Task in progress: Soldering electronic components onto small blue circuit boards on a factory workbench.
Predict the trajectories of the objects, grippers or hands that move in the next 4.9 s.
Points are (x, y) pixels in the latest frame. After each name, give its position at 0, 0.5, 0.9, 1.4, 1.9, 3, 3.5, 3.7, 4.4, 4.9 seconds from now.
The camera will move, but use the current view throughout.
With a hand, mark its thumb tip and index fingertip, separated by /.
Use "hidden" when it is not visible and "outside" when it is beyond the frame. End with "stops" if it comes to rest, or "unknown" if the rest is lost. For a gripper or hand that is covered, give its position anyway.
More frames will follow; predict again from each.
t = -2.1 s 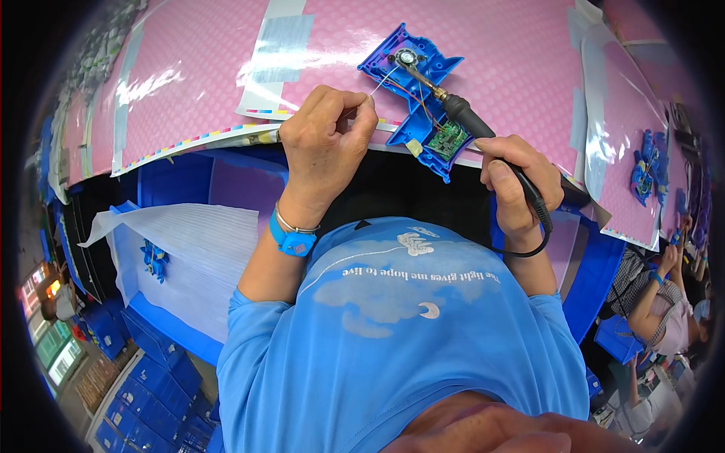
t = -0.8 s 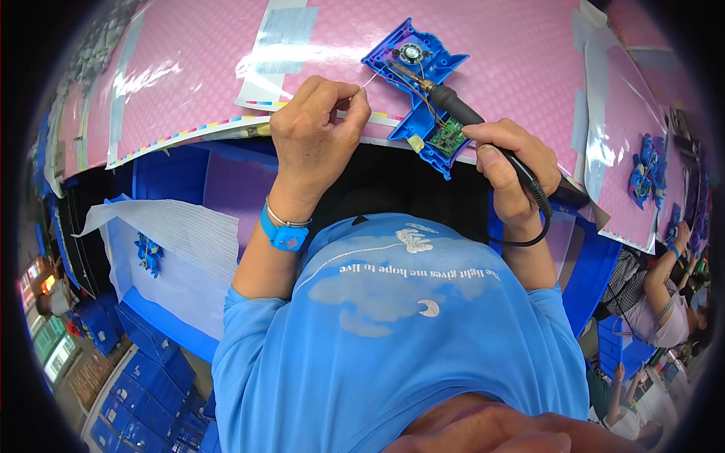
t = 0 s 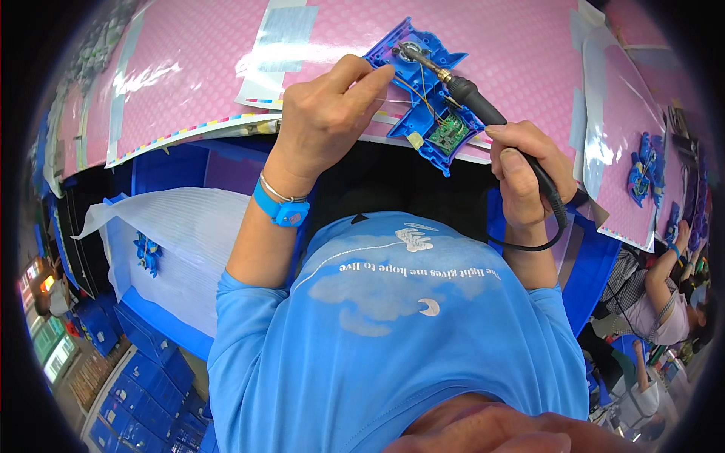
black soldering iron: (484, 109) (468, 113) (470, 111) (473, 113) (484, 119) (480, 116) (490, 117) (492, 118) (508, 120) (496, 124)
thin solder wire: (391, 101) (389, 106) (389, 104) (389, 102) (403, 110) (411, 116) (412, 113) (413, 113) (396, 118) (406, 97)
left hand: (377, 90)/(386, 75) (377, 89)/(379, 81) (376, 89)/(379, 80) (373, 90)/(381, 78) (393, 100)/(400, 86) (399, 94)/(406, 82) (397, 95)/(403, 79) (397, 95)/(404, 80) (381, 115)/(389, 102) (394, 88)/(404, 72)
right hand: (507, 156)/(492, 121) (489, 148)/(475, 124) (492, 151)/(477, 126) (498, 155)/(480, 127) (506, 165)/(494, 134) (504, 157)/(491, 129) (509, 162)/(500, 138) (509, 163)/(501, 139) (525, 164)/(513, 141) (514, 168)/(505, 141)

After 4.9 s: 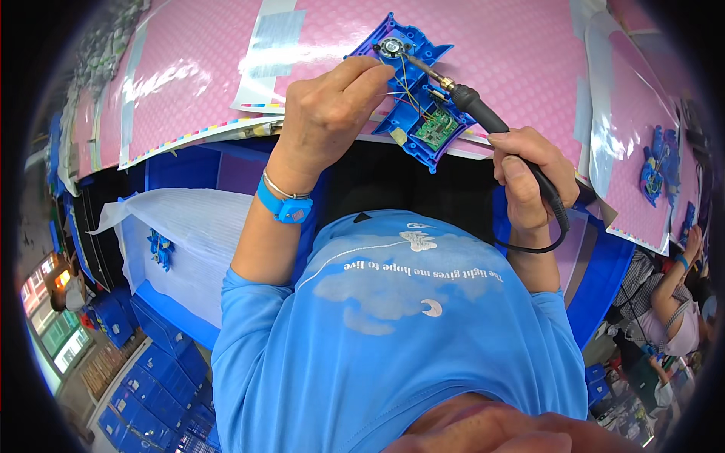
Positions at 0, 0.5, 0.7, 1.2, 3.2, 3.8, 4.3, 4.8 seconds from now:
black soldering iron: (485, 116) (469, 109) (475, 110) (481, 111) (542, 91) (541, 99) (468, 66) (440, 63)
blue plastic housing with circuit board: (408, 93) (408, 93) (408, 93) (408, 93) (181, 253) hidden hidden hidden
left hand: (383, 85)/(391, 69) (388, 90)/(388, 75) (388, 93)/(389, 74) (390, 89)/(387, 75) (178, 266)/(174, 263) (207, 237)/(200, 220) (470, 144)/(474, 114) (448, 139)/(444, 105)
right hand: (506, 162)/(495, 133) (496, 151)/(479, 123) (496, 154)/(484, 131) (504, 157)/(491, 128) (579, 137)/(562, 113) (526, 133)/(534, 106) (618, 135)/(636, 114) (665, 127)/(682, 125)

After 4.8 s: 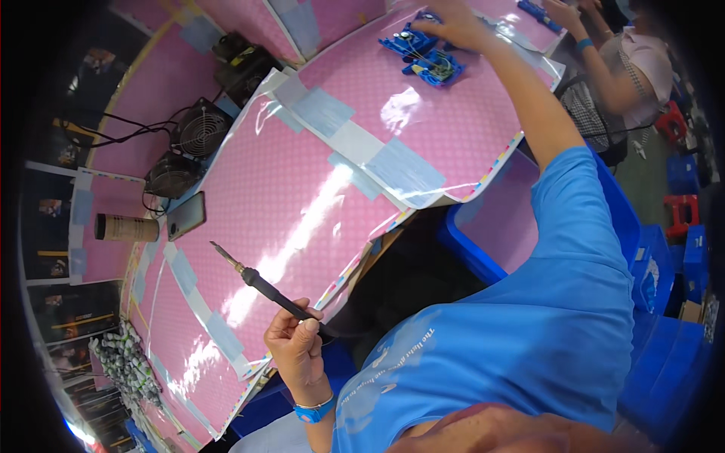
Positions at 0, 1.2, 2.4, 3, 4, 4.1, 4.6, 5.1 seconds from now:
black soldering iron: (270, 292) (301, 280) (301, 299) (305, 301) (302, 299) (300, 300) (293, 302) (292, 300)
blue plastic housing with circuit board: hidden (266, 277) (279, 313) stops
left hand: (314, 320)/(301, 299) (346, 338)/(336, 320) (265, 322)/(242, 308) (266, 315)/(244, 309) (261, 318)/(239, 312) (261, 318)/(240, 311) (262, 315)/(242, 309) (261, 329)/(245, 319)
right hand: (422, 28)/outside (345, 304)/(295, 316) (328, 319)/(305, 303) (328, 315)/(308, 300) (323, 309)/(305, 293) (319, 309)/(302, 293) (308, 310)/(293, 297) (310, 308)/(294, 293)

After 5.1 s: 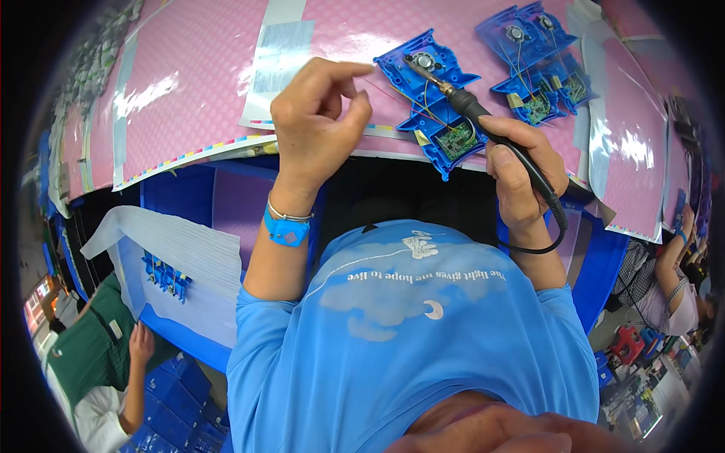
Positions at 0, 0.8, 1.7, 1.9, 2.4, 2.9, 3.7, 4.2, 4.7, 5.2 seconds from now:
black soldering iron: (479, 118) (475, 119) (483, 120) (491, 124) (490, 128) (493, 129) (498, 128) (503, 127) (553, 129) (585, 136)
thin solder wire: (376, 84) (393, 104) (390, 100) (389, 84) (413, 115) (413, 113) (413, 111) (409, 108) (391, 134) hidden
blue plastic housing with circuit board: (432, 104) (432, 104) (432, 104) (432, 104) (432, 104) (432, 104) (432, 104) (432, 104) (434, 104) (265, 85)
left hand: (357, 93)/(363, 64) (387, 94)/(394, 81) (376, 91)/(388, 81) (373, 93)/(385, 89) (404, 97)/(410, 86) (403, 99)/(408, 86) (400, 99)/(408, 87) (400, 100)/(410, 85) (392, 135)/(412, 114) (233, 94)/(244, 76)
right hand: (496, 149)/(484, 115) (488, 146)/(476, 118) (500, 154)/(492, 118) (507, 159)/(500, 123) (506, 160)/(498, 125) (508, 160)/(499, 126) (512, 161)/(503, 133) (520, 162)/(512, 131) (567, 170)/(561, 132) (599, 170)/(594, 144)

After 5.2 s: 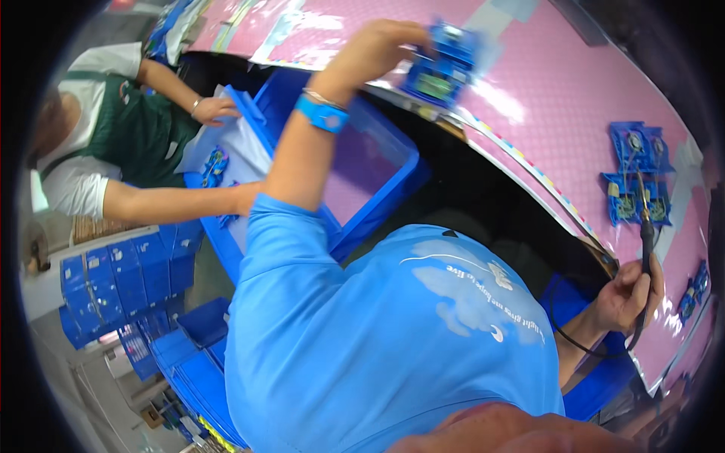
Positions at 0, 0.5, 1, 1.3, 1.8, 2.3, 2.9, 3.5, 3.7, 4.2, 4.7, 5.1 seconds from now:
black soldering iron: (647, 243) (646, 240) (648, 229) (590, 183) (603, 204) (586, 205) (584, 202) (584, 195) (582, 188) (581, 187) (591, 190) (603, 200)
blue plastic housing with circuit board: (442, 66) (395, 20) stops
blue plastic housing with circuit board: (625, 176) (625, 176) (598, 161) (565, 159) stops
left hand: (413, 55)/(430, 48) (559, 181)/(584, 187) (575, 172)/(597, 171) (523, 165)/(540, 136) (532, 128)/(548, 108) (530, 129)/(547, 110) (535, 130)/(551, 109) (528, 117)/(543, 94) (529, 119)/(543, 96) (535, 122)/(551, 98) (519, 118)/(535, 98) (532, 132)/(547, 128)
right hand: (646, 277)/(651, 253) (640, 264)/(649, 242) (624, 245)/(637, 227) (536, 217)/(579, 179) (587, 237)/(601, 211) (583, 240)/(592, 216) (581, 234)/(589, 212) (583, 225)/(588, 205) (585, 217)/(588, 193) (585, 216)/(588, 192) (592, 223)/(597, 199) (602, 237)/(609, 210)

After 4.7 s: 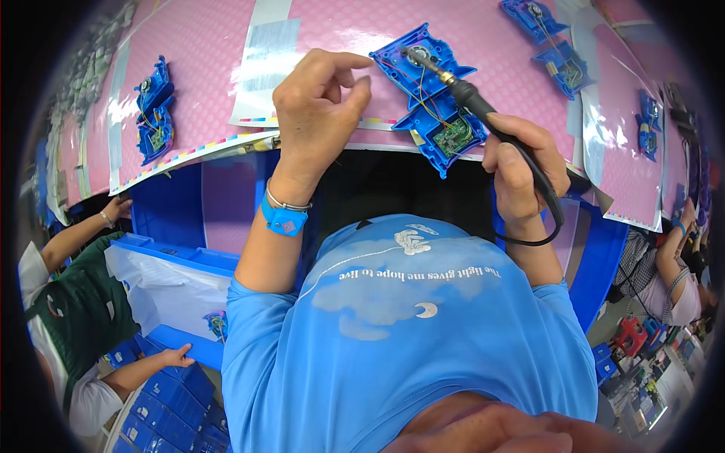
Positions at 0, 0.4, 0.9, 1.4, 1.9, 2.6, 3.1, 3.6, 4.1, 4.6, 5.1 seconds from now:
black soldering iron: (481, 110) (502, 112) (473, 113) (476, 113) (483, 112) (490, 114) (487, 115) (493, 116) (498, 117) (529, 107) (550, 121)
thin solder wire: (385, 78) (384, 87) (382, 98) (384, 96) (384, 93) hidden hidden hidden hidden hidden hidden
blue plastic housing with circuit board: (431, 100) (431, 100) (431, 100) (431, 100) (431, 100) (431, 100) (431, 100) (431, 100) (431, 100) (427, 95) (211, 72)
left hand: (360, 80)/(363, 50) (383, 85)/(396, 71) (382, 86)/(387, 81) (385, 86)/(385, 80) (382, 89)/(384, 79) (390, 111)/(394, 104) (398, 95)/(407, 79) (399, 95)/(409, 77) (397, 95)/(404, 82) (403, 132)/(427, 107) (177, 88)/(181, 73)
right hand: (502, 146)/(494, 115) (522, 154)/(515, 119) (495, 144)/(484, 116) (497, 145)/(487, 113) (504, 145)/(494, 117) (513, 149)/(504, 119) (510, 147)/(500, 121) (515, 151)/(507, 123) (521, 154)/(514, 124) (553, 149)/(546, 115) (567, 158)/(563, 125)

